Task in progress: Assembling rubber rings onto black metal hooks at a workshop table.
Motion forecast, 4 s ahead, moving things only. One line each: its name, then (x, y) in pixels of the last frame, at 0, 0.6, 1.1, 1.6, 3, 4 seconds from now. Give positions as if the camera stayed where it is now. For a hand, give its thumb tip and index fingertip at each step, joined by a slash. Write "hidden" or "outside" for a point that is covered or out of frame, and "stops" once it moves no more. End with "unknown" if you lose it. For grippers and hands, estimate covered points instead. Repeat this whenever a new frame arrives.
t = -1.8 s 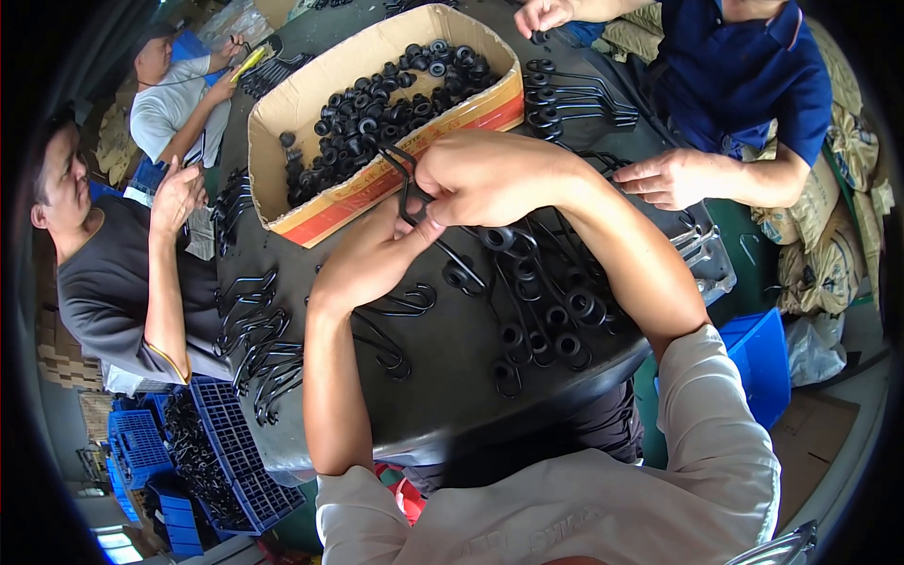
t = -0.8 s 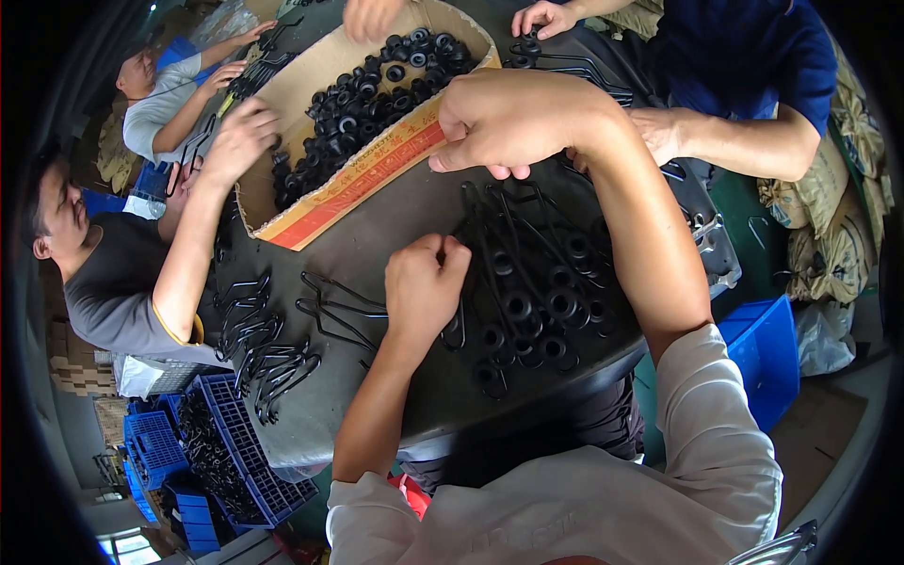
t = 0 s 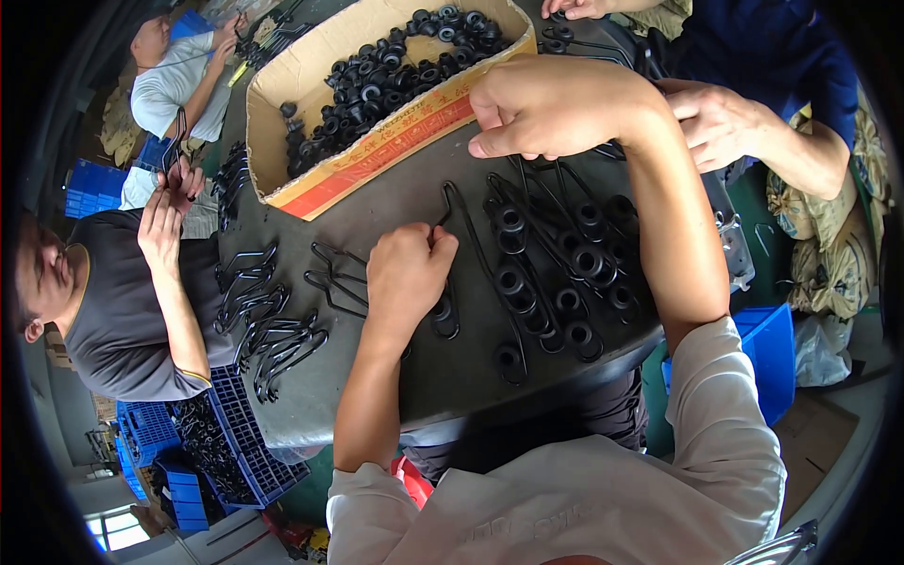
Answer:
black wire hook with rubber rings: (466, 268) (479, 273) stops
left hand: (443, 229)/(431, 255) (453, 227)/(445, 244) (454, 224)/(446, 242) (451, 222)/(445, 246) (460, 232)/(461, 265) (325, 223)/(317, 232)
right hand: (479, 148)/(519, 138) (566, 253)/(566, 227) (562, 242)/(569, 226) (560, 221)/(587, 220) (568, 170)/(572, 155) (548, 406)/(547, 380)

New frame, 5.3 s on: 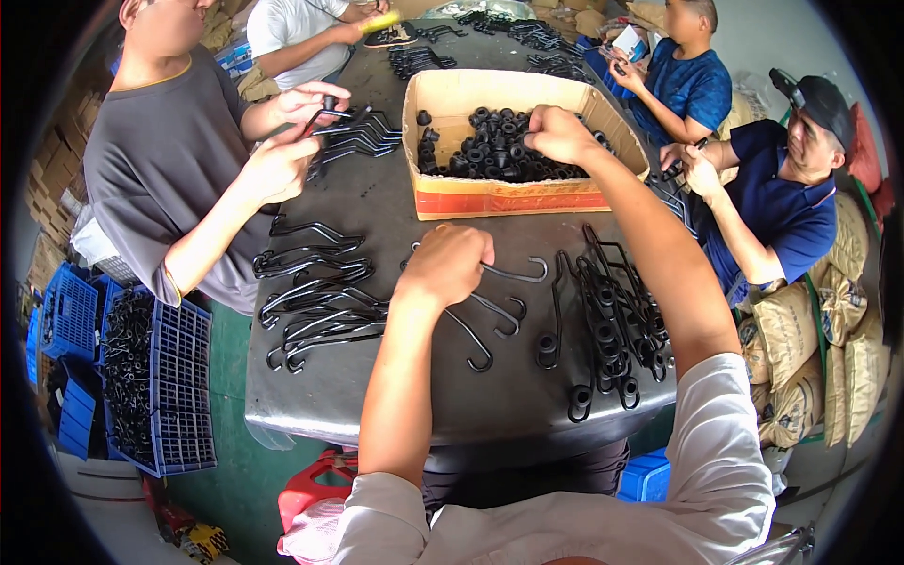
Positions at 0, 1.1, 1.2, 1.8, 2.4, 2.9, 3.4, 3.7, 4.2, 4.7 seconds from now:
black double wire hook: (483, 285) (710, 185) (710, 189) (732, 187) (817, 165) (735, 151) (765, 153) (737, 148) (724, 140) (749, 146)
black rubber ring: hidden hidden (784, 308) hidden hidden (666, 203) (650, 172) (644, 178) (635, 165) (634, 191)
left hand: (470, 267)/(481, 263) (580, 208)/(593, 200) (582, 209)/(595, 200) (592, 205)/(609, 194) (629, 163)/(632, 131) (588, 112)/(602, 134) (613, 126)/(617, 153) (597, 113)/(597, 144) (584, 100)/(578, 132) (598, 115)/(591, 155)
right hand: (530, 142)/(535, 137) (749, 282)/(754, 268) (764, 322)/(776, 336) (732, 258)/(739, 236) (681, 188)/(673, 207) (675, 155)/(644, 179) (661, 171)/(653, 150) (656, 166)/(636, 155) (633, 199)/(622, 153) (599, 212)/(631, 170)

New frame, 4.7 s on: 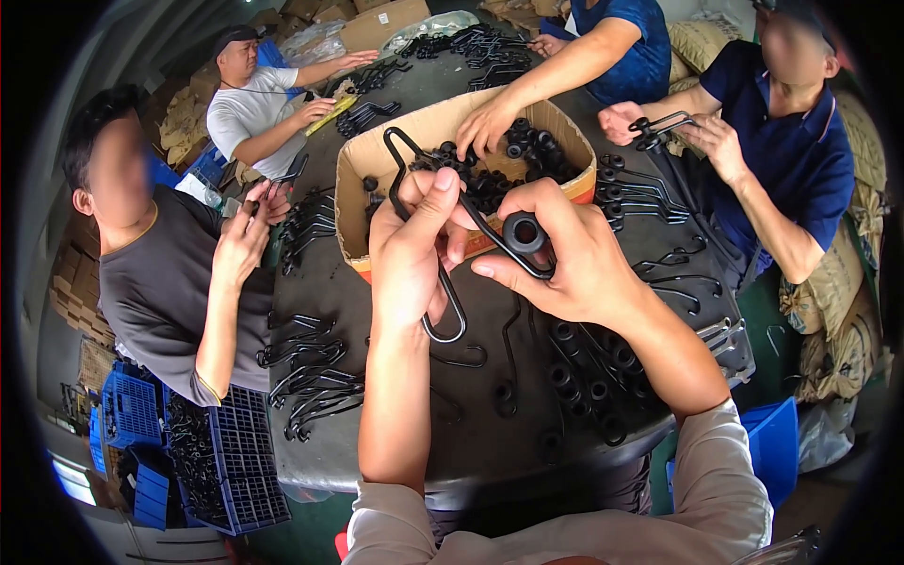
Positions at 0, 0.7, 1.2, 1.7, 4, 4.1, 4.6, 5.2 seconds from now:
black double wire hook: (445, 223) (466, 197) (593, 118) (587, 118) (558, 148) (569, 145) (560, 164) (521, 187)
black rubber ring: (523, 232) (588, 215) (640, 203) (644, 202) hidden (630, 198) (632, 201) (606, 219)
black rubber ring: hidden hidden hidden hidden (522, 226) (528, 217) (525, 247) (511, 276)
left hand: (439, 166)/(454, 212) (471, 175)/(480, 212) (418, 203)/(410, 207) (443, 220)/(440, 208) (533, 247)/(518, 203) (559, 282)/(530, 197) (559, 299)/(524, 220) (476, 196)/(508, 174)
right hand: (486, 271)/(509, 208) (503, 223)/(512, 260) (629, 127)/(604, 167) (623, 135)/(601, 172) (577, 149)/(576, 191) (600, 132)/(585, 181) (611, 124)/(580, 190) (580, 145)/(556, 215)

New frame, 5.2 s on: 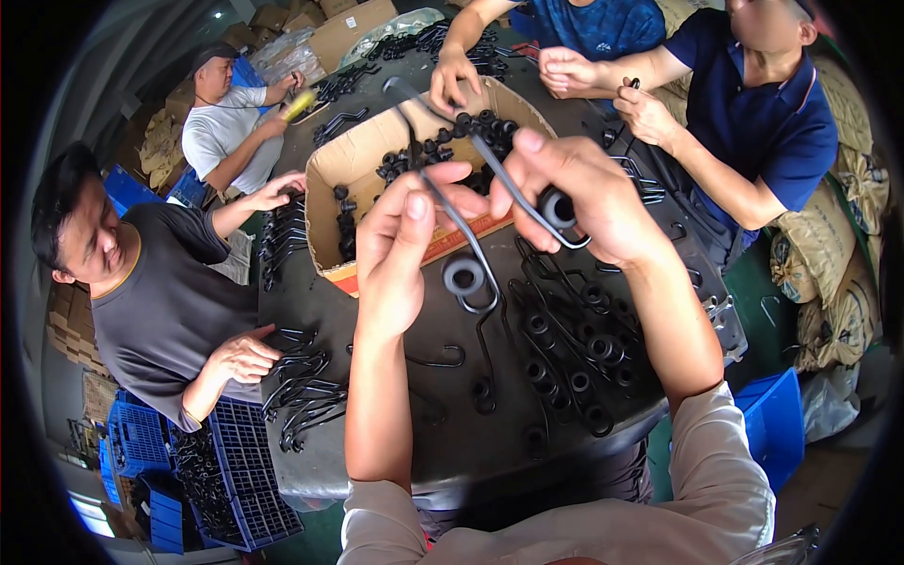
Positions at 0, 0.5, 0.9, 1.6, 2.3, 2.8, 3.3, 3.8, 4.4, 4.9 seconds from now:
black double wire hook: (466, 184) (407, 204) (426, 204) (489, 136) (471, 176) (553, 184) (528, 320) (525, 339) (508, 315) (481, 303)
black rubber ring: (559, 208) (479, 212) (523, 230) hidden hidden hidden hidden hidden hidden hidden
black rubber ring: (463, 275) (392, 282) (424, 290) (461, 214) (466, 251) (550, 266) (529, 369) (516, 355) (503, 340) (484, 378)
left hand: (417, 199)/(456, 171) (344, 173)/(382, 194) (375, 174)/(413, 202) (511, 288)/(463, 180) (513, 282)/(466, 223) (272, 257)/(318, 149) (231, 227)/(281, 183) (217, 242)/(257, 212) (255, 272)/(293, 249) (473, 309)/(492, 298)
right hand: (523, 133)/(507, 208) (476, 287)/(459, 190) (476, 239)/(501, 206) (515, 131)/(523, 179) unknown

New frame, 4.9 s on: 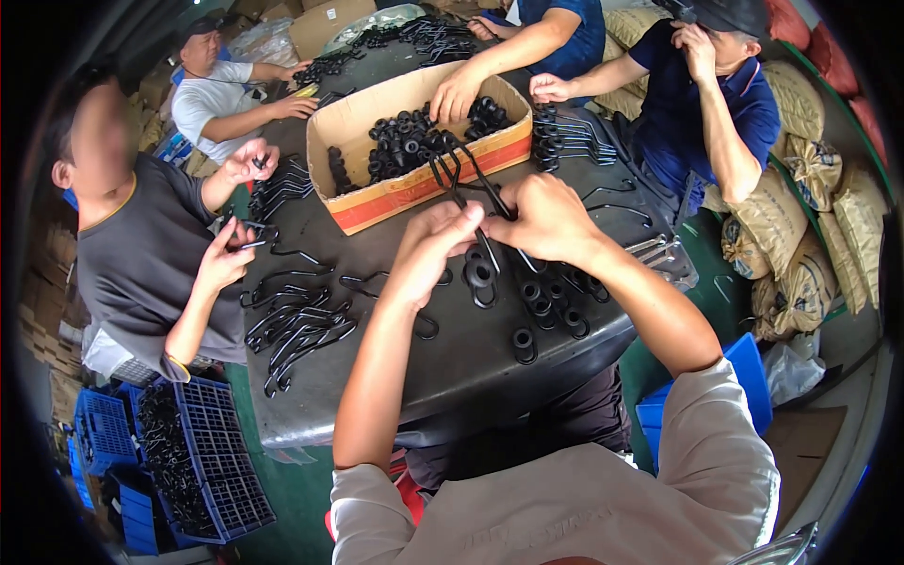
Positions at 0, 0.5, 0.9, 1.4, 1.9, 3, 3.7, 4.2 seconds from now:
black double wire hook: (477, 205) (483, 240) (464, 260) (464, 268) (497, 256) stops
black rubber ring: hidden (532, 270) (501, 278) (496, 300) (545, 262) (535, 263) hidden hidden
black rubber ring: (479, 271) (465, 297) (436, 301) (433, 306) (489, 292) (513, 295) hidden hidden
left hand: (471, 208)/(482, 211) (469, 232)/(478, 232) (450, 243)/(457, 246) (460, 255)/(464, 260) (489, 242)/(491, 250) (480, 261)/(452, 273) (360, 146)/(356, 159) (319, 134)/(322, 150)
right hand: (495, 223)/(519, 218) (497, 244)/(513, 245) (588, 196)/(573, 222) (585, 238)/(580, 250) (570, 241)/(574, 243) (574, 230)/(577, 225) (449, 183)/(458, 176) (427, 148)/(414, 137)

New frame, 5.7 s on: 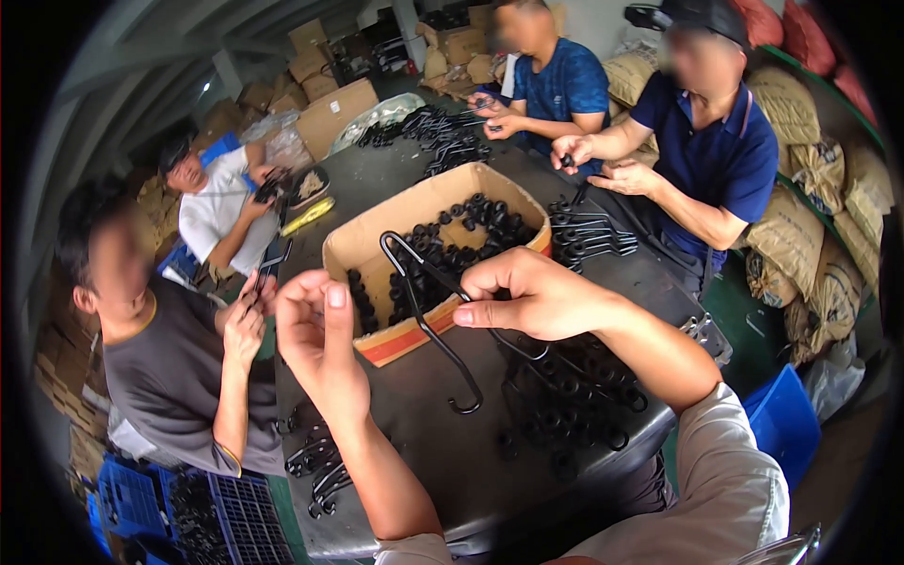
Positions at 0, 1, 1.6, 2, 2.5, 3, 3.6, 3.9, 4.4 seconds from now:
black double wire hook: (449, 311) (484, 281) (427, 301) (411, 303) (409, 305) (414, 309) (419, 315) (433, 313) (420, 312)
black rubber ring: hidden hidden (494, 282) (485, 302) (478, 303) (480, 305) (484, 303) (499, 311) (476, 303)
left hand: (336, 288)/(338, 277) (463, 281)/(480, 278) (408, 268)/(433, 262) (396, 261)/(421, 260) (391, 259)/(418, 259) (390, 259)/(420, 260) (392, 263)/(418, 278) (408, 264)/(436, 272) (389, 265)/(413, 272)
right hand: (454, 322)/(500, 315) (487, 307)/(509, 317) (499, 276)/(485, 265) (487, 289)/(470, 284) (481, 295)/(464, 287) (481, 296)/(462, 288) (464, 352)/(468, 290) (476, 326)/(482, 299) (468, 347)/(470, 296)

